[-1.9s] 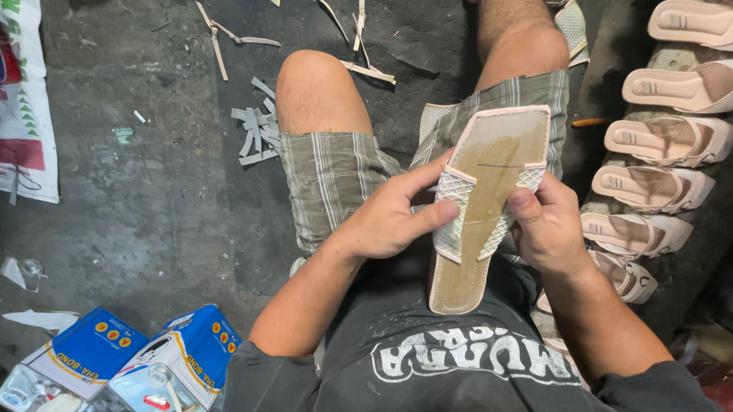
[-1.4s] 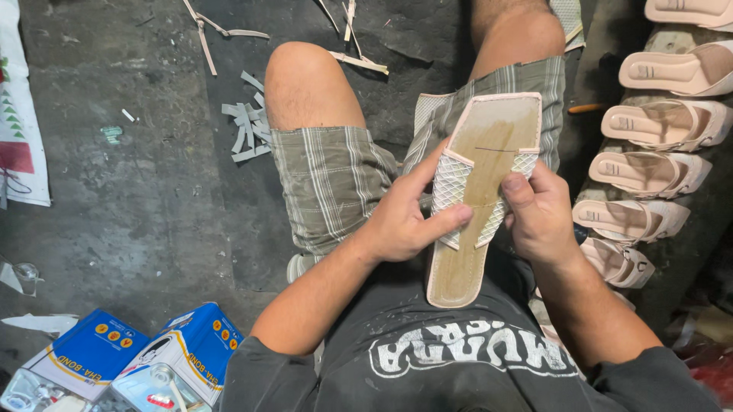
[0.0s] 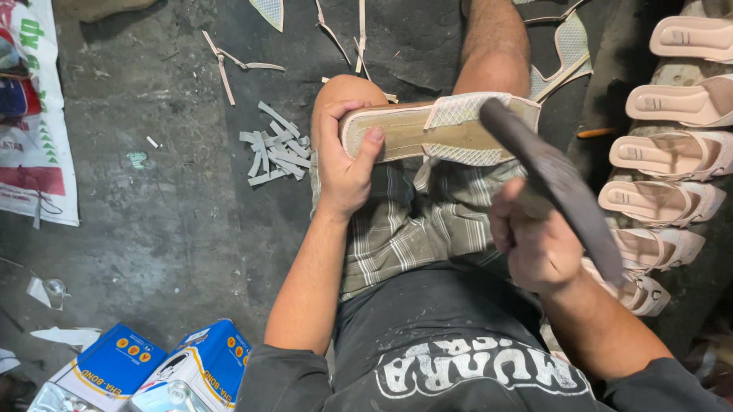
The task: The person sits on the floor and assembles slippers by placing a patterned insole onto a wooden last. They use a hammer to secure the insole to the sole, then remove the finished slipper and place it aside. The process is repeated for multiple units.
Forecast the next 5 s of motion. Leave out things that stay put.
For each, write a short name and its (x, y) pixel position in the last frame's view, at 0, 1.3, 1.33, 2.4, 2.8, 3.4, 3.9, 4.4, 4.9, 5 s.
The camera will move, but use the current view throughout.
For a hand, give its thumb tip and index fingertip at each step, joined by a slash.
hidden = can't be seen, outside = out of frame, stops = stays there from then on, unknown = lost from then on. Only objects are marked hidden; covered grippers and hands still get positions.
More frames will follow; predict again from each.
slipper with white mesh upper: (441, 129) (442, 128) (442, 128) (438, 118) (439, 113) (464, 140) (461, 139) (421, 143) (444, 144) (442, 146)
hammer with wooden handle: (541, 197) (596, 159) (620, 166) (505, 177) (534, 201) (526, 122) (518, 114) (534, 78) (642, 85) (626, 88)
long grey strip: hidden hidden hidden hidden hidden (256, 138) (284, 149) (421, 146) (460, 155) (462, 154)
brown wooden last: hidden hidden hidden hidden hidden (407, 137) (410, 146) (393, 121) (400, 121) (398, 127)
left hand: (378, 128)/(359, 103) (376, 122)/(358, 99) (376, 122)/(358, 99) (377, 105)/(363, 87) (381, 104)/(361, 86) (295, 146)/(292, 142) (305, 157)/(292, 157) (353, 161)/(361, 147) (365, 159)/(352, 118) (366, 161)/(353, 122)
right hand: (523, 208)/(496, 203) (568, 180)/(538, 185) (594, 180)/(553, 176) (507, 205)/(494, 215) (513, 209)/(488, 205) (491, 133)/(503, 101) (492, 128)/(493, 112) (481, 162)/(502, 120) (525, 132)/(553, 124) (528, 133)/(553, 125)

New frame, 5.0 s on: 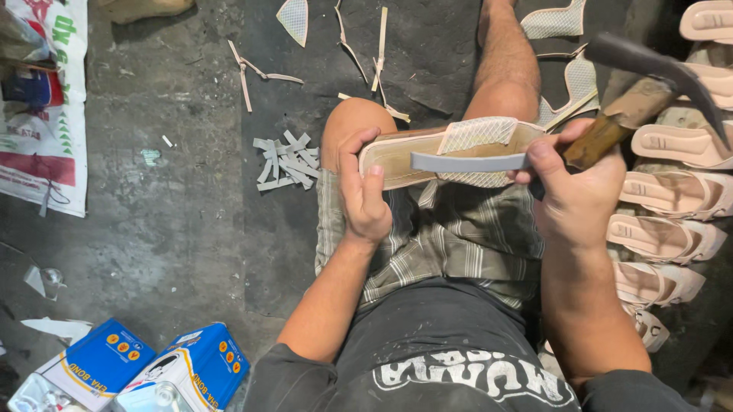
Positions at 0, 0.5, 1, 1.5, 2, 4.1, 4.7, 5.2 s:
hammer with wooden handle: (630, 109) (560, 199) (530, 195) (729, 335) (500, 265) (562, 261) (528, 261) hidden
long grey strip: (472, 162) (455, 161) (457, 157) (495, 145) (476, 149) hidden hidden hidden
brown wooden last: (412, 134) (432, 133) (472, 133) hidden hidden (723, 306) (346, 229) (208, 130)
left hand: (380, 164)/(369, 127) (404, 159)/(368, 133) (417, 156)/(384, 120) (480, 182)/(498, 96) (482, 201)/(483, 94) (503, 278)/(507, 222) (383, 260)/(374, 196) (231, 143)/(264, 147)
right hand: (536, 146)/(560, 141) (537, 205)/(521, 188) (517, 219)/(512, 214) (677, 310)/(605, 257) (517, 287)/(529, 268) outside (523, 268)/(556, 233) (486, 11)/(504, 9)

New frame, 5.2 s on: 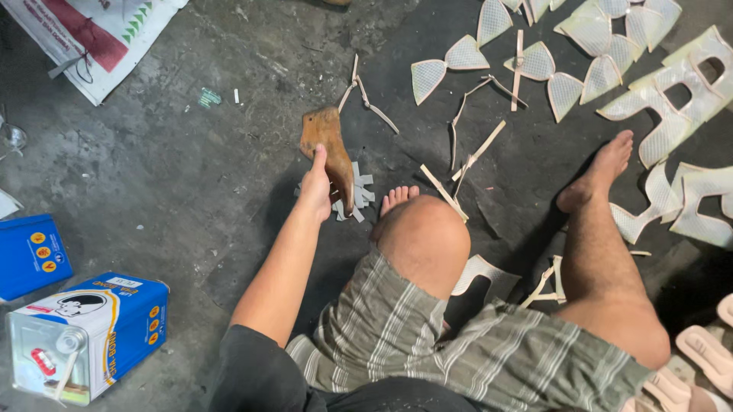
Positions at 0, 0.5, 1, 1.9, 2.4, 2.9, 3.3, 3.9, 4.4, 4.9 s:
brown wooden last: (329, 154) (281, 96) (279, 67) (328, 33) stops
dark brown wooden last: hidden hidden hidden hidden outside (435, 31) (499, 195) (428, 254) (522, 282) (513, 314)
left hand: (320, 146)/(341, 160) (277, 109)/(258, 112) (273, 97)/(252, 97) unknown
right hand: (606, 188)/(615, 188) (611, 142)/(595, 147) (600, 154)/(582, 162) (566, 162)/(565, 164) (557, 162)/(556, 163) (581, 172)/(593, 166) outside outside unknown

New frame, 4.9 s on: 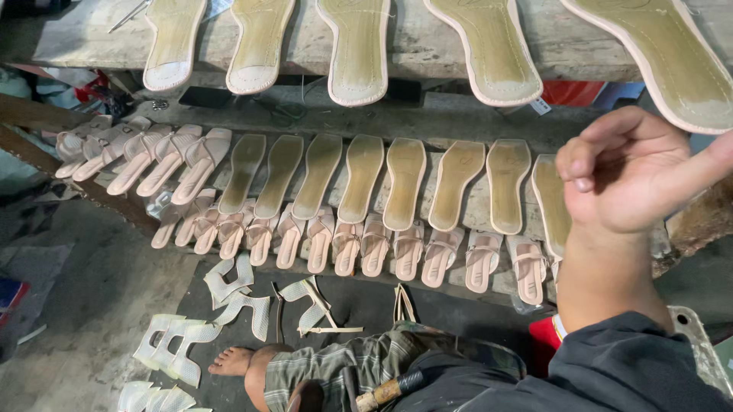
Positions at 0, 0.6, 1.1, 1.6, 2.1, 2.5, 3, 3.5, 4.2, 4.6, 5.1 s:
dark brown wooden last: (305, 397) outside outside outside outside outside outside outside outside outside outside
pink insole with tan underside: (659, 51) outside outside outside outside outside outside outside outside outside outside
white mesh H-shaped upper: (307, 302) (307, 302) (307, 302) (307, 302) (307, 302) (307, 302) (307, 302) (307, 302) (307, 302) (311, 273) (300, 288)
thin pink strap: (322, 304) (322, 304) (322, 304) (322, 304) (322, 304) (322, 304) (322, 304) (322, 304) (315, 285) (306, 293) (306, 293)
left hand: (320, 381)/(300, 377) outside outside outside outside/(336, 411) outside outside outside outside outside outside
right hand: outside/(600, 162) outside/(294, 406) outside outside (286, 398)/(273, 398) (283, 410)/(269, 409) outside (247, 341)/(243, 340) (337, 285)/(337, 279) (320, 266)/(317, 250) (318, 278)/(319, 276)

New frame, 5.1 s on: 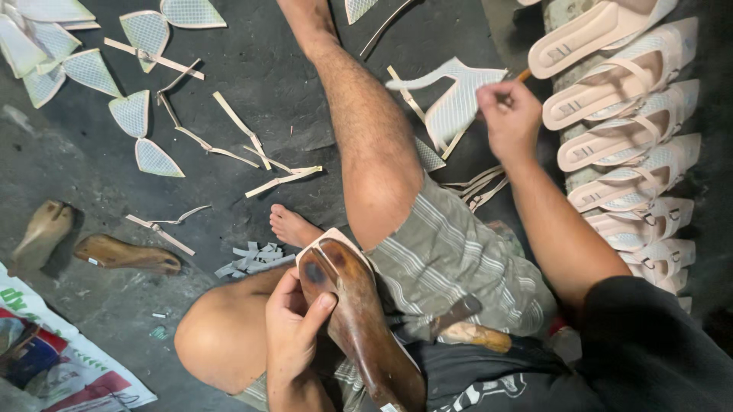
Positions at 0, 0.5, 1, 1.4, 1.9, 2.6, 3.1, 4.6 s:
dark brown wooden last: (361, 320) outside outside outside outside outside outside outside
pink insole with tan underside: (330, 236) (349, 341) (359, 409) outside outside outside outside outside
white mesh H-shaped upper: (458, 94) hidden hidden hidden outside outside outside hidden
left hand: (331, 298)/(322, 273) (376, 394)/(357, 344) outside/(370, 405) outside outside outside outside outside
right hand: (484, 95)/(487, 91) outside outside outside outside outside/(472, 404) outside/(464, 404) outside

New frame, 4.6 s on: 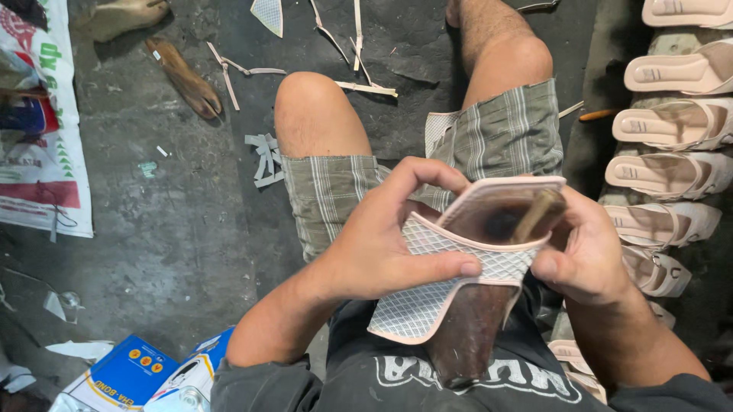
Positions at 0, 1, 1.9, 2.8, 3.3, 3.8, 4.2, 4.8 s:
dark brown wooden last: (481, 292) (494, 323) (536, 347) (367, 296) (320, 323) hidden hidden hidden
pink insole with tan underside: (504, 185) (531, 199) (617, 208) (330, 186) (297, 281) (349, 267) (390, 215) (408, 221)
white mesh H-shaped upper: (470, 265) (463, 284) (527, 287) (380, 259) (367, 323) (361, 317) (432, 230) (443, 223)
left hand: (468, 271)/(456, 187) (453, 231)/(496, 201) (454, 321)/(454, 315) (335, 306)/(380, 237) (312, 358)/(353, 279) (336, 258)/(339, 209) (406, 240)/(397, 187) (426, 247)/(419, 186)
right hand: (545, 260)/(506, 193) (526, 260)/(498, 227) (644, 269)/(592, 224) (442, 297)/(444, 307) (418, 319)/(427, 321) (420, 332)/(379, 303) (447, 242)/(440, 181) (445, 213)/(419, 188)

